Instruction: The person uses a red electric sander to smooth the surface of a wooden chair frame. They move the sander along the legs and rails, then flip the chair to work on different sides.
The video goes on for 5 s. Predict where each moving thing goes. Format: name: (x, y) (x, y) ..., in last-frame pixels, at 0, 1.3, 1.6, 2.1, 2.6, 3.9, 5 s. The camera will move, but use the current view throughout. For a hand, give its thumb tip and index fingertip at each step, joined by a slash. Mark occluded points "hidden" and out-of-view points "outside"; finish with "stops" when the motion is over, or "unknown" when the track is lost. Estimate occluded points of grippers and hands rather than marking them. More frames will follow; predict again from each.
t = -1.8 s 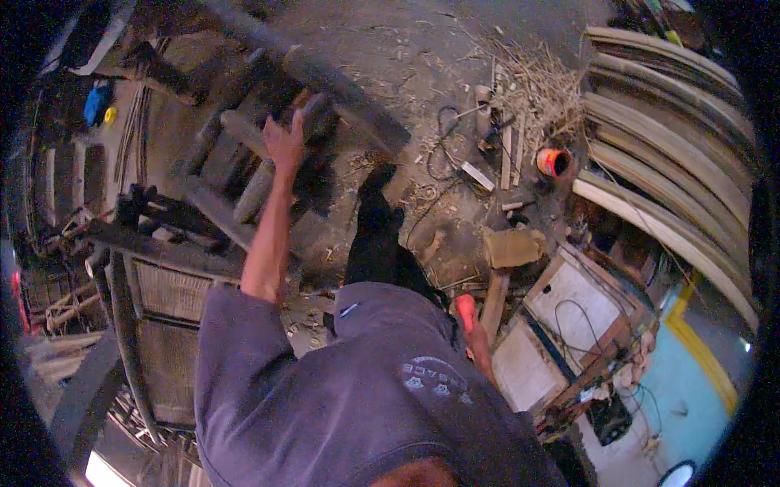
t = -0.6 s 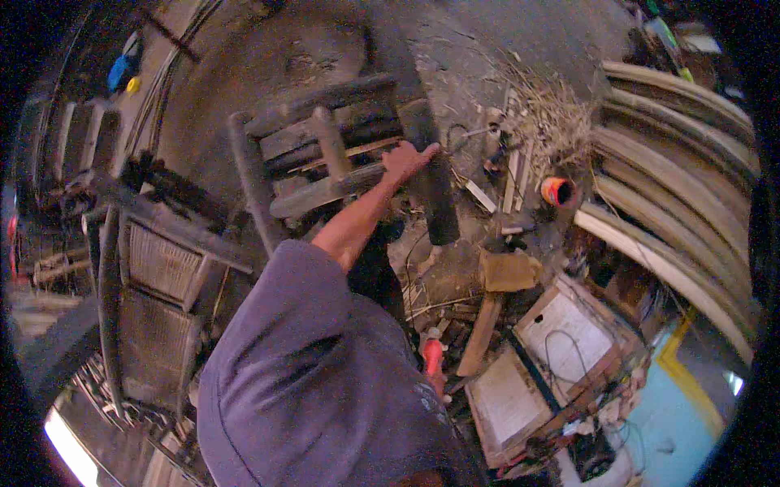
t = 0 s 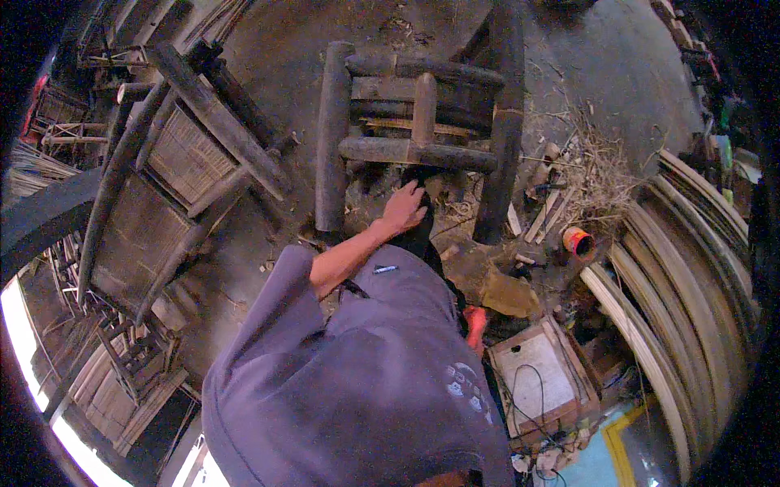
red electric drill: (474, 321) (482, 223) (482, 220) (484, 215) (488, 211) (528, 132) (526, 110)
left hand: (424, 211)/(423, 188) (498, 200)/(496, 210) (500, 195)/(495, 208) (503, 193)/(495, 206) (503, 188)/(497, 202) (531, 102)/(530, 122) (524, 86)/(523, 100)
right hand: (470, 308)/(485, 297) (471, 254)/(499, 235) (470, 251)/(494, 234) (477, 241)/(498, 228) (488, 233)/(507, 220) (528, 155)/(530, 160) (527, 120)/(533, 125)

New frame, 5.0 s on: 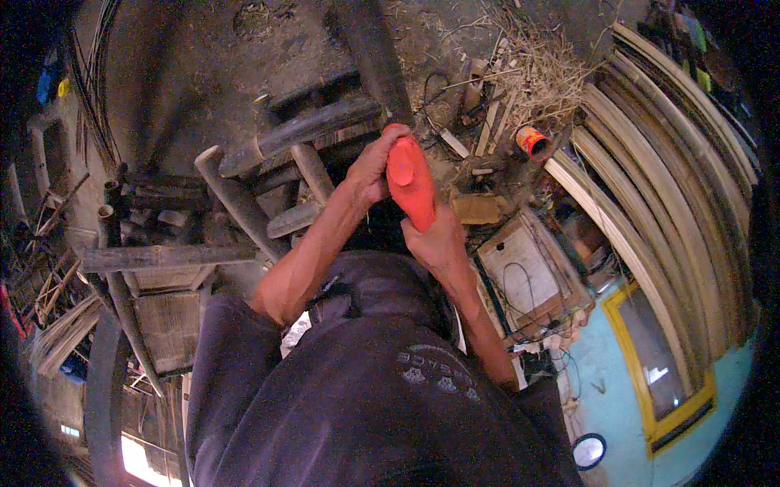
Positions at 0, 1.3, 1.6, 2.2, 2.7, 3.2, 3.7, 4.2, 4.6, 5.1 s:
red electric drill: (409, 178) (436, 174) (418, 222) (340, 289) (308, 288) (302, 282) (291, 285) (285, 287) (285, 281) (274, 288)
left hand: (405, 129)/(409, 138) (417, 124)/(428, 132) (400, 175)/(412, 179) (308, 273)/(321, 261) (278, 272)/(297, 262) (274, 264)/(292, 253) (261, 267)/(277, 259) (258, 265)/(276, 260) (260, 260)/(279, 254) (244, 274)/(260, 264)
right hand: (406, 219)/(419, 200) (441, 223)/(444, 206) (426, 269)/(429, 240) (363, 309)/(347, 279) (332, 305)/(312, 279) (321, 302)/(305, 277) (309, 304)/(294, 276) (304, 309)/(288, 272) stops

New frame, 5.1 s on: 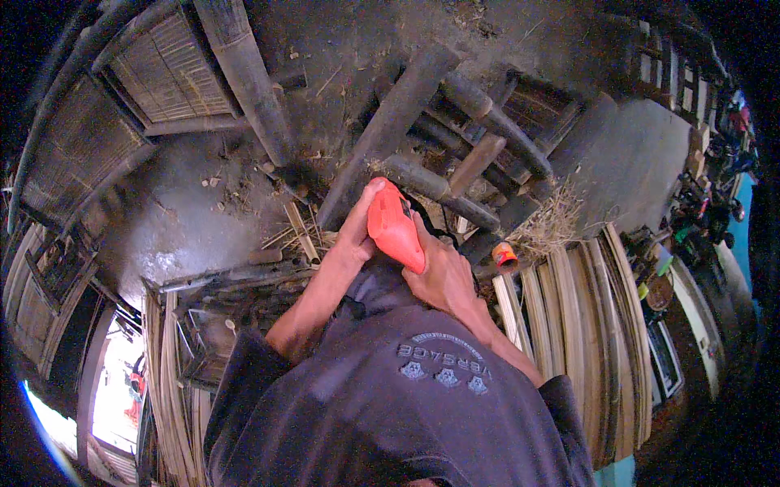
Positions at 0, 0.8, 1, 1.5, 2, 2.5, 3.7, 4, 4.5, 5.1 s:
red electric drill: (394, 226) (497, 149) (494, 144) (498, 138) (499, 132) (488, 128) (531, 153) (554, 252) (471, 315) (338, 338)
left hand: (381, 180)/(393, 186) (490, 98)/(495, 114) (485, 94)/(490, 111) (487, 86)/(490, 104) (483, 80)/(492, 101) (472, 79)/(484, 100) (524, 100)/(531, 118) (573, 208)/(565, 221) (492, 288)/(473, 284) (452, 244)/(444, 231)
right hand: (414, 270)/(422, 218) (498, 200)/(503, 179) (497, 191)/(500, 174) (502, 182)/(503, 173) (504, 178)/(507, 152) (496, 174)/(505, 135) (533, 213)/(535, 197) (512, 304)/(533, 276) (446, 341)/(457, 333) (326, 341)/(330, 335)

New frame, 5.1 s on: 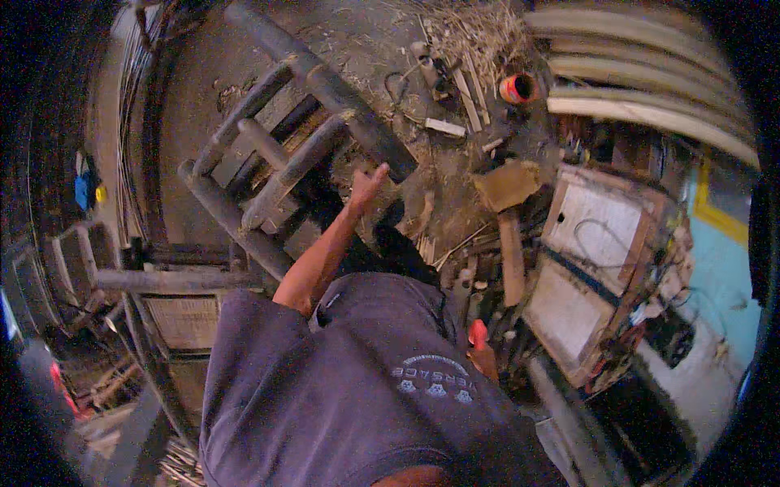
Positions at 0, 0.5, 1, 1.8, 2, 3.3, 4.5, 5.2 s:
red electric drill: (478, 335) (431, 369) (447, 343) (458, 293) (452, 291) (447, 273) (426, 229) (424, 189)
dark bamboo chair with pale slats: (278, 149) (279, 147) (259, 148) (227, 131) (224, 127) (231, 143) (251, 139) (259, 136)
left hand: (387, 165)/(382, 168) (366, 133)/(378, 138) (332, 133)/(350, 134) (167, 100)/(178, 102) (148, 100)/(166, 98) (164, 85)/(157, 71) (131, 113)/(131, 84) (159, 86)/(166, 48)
right hand: (467, 349)/(469, 340) (419, 357)/(424, 348) (433, 330)/(439, 319) (451, 313)/(457, 301) (448, 309)/(455, 297) (444, 288)/(449, 280) (420, 247)/(430, 237) (413, 209)/(421, 210)

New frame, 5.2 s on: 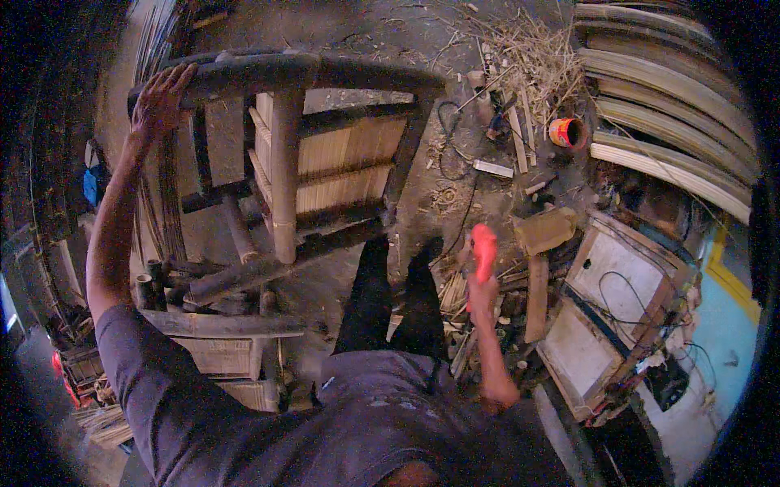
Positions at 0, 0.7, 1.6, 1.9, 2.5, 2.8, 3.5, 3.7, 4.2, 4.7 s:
red electric drill: (483, 252) (415, 63) (438, 180) (436, 200) (461, 201) (485, 238) (508, 278) (509, 277) (502, 291) (494, 293)
dark bamboo chair with pale slats: (305, 170) (290, 173) (306, 175) (314, 177) (333, 186) (319, 186) (354, 190) (352, 192) (346, 187) (358, 179)
left hand: (184, 109)/(192, 60) (164, 127)/(170, 79) (264, 41)/(297, 13) (320, 33)/(348, 16) (342, 134)/(336, 109) (302, 263)/(286, 273) (352, 254)/(356, 252) (348, 255)/(356, 251) (317, 249)/(301, 248) (245, 184)/(241, 174)
right hand: (470, 273)/(476, 272) (414, 81)/(422, 81) (429, 199)/(437, 198) (428, 219)/(436, 218) (451, 221)/(452, 224) (477, 256)/(481, 254) (509, 293)/(510, 290) (510, 295)/(510, 293) (495, 296)/(502, 282) (488, 309)/(493, 303)

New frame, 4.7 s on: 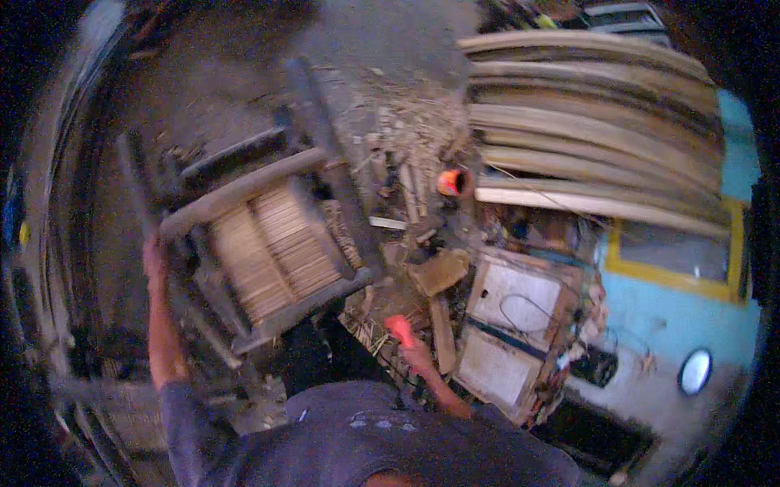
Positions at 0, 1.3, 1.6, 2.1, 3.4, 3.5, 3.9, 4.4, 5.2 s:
red electric drill: (400, 331) (375, 350) (383, 334) (377, 323) (381, 317) (382, 316) (383, 310) (386, 309) (383, 293)
left hand: (161, 238)/(155, 228) (373, 313)/(379, 322) (387, 308)/(384, 315) (379, 299)/(379, 307) (382, 290)/(382, 297) (383, 288)/(382, 295) (383, 281)/(384, 286) (382, 280)/(382, 287) (375, 267)/(377, 273)
right hand: (398, 345)/(400, 340) (383, 374)/(392, 348) (384, 363)/(393, 341) (380, 351)/(389, 330) (386, 338)/(392, 331) (387, 337)/(393, 328) (389, 326)/(393, 319) (392, 330)/(400, 327) (393, 312)/(398, 307)

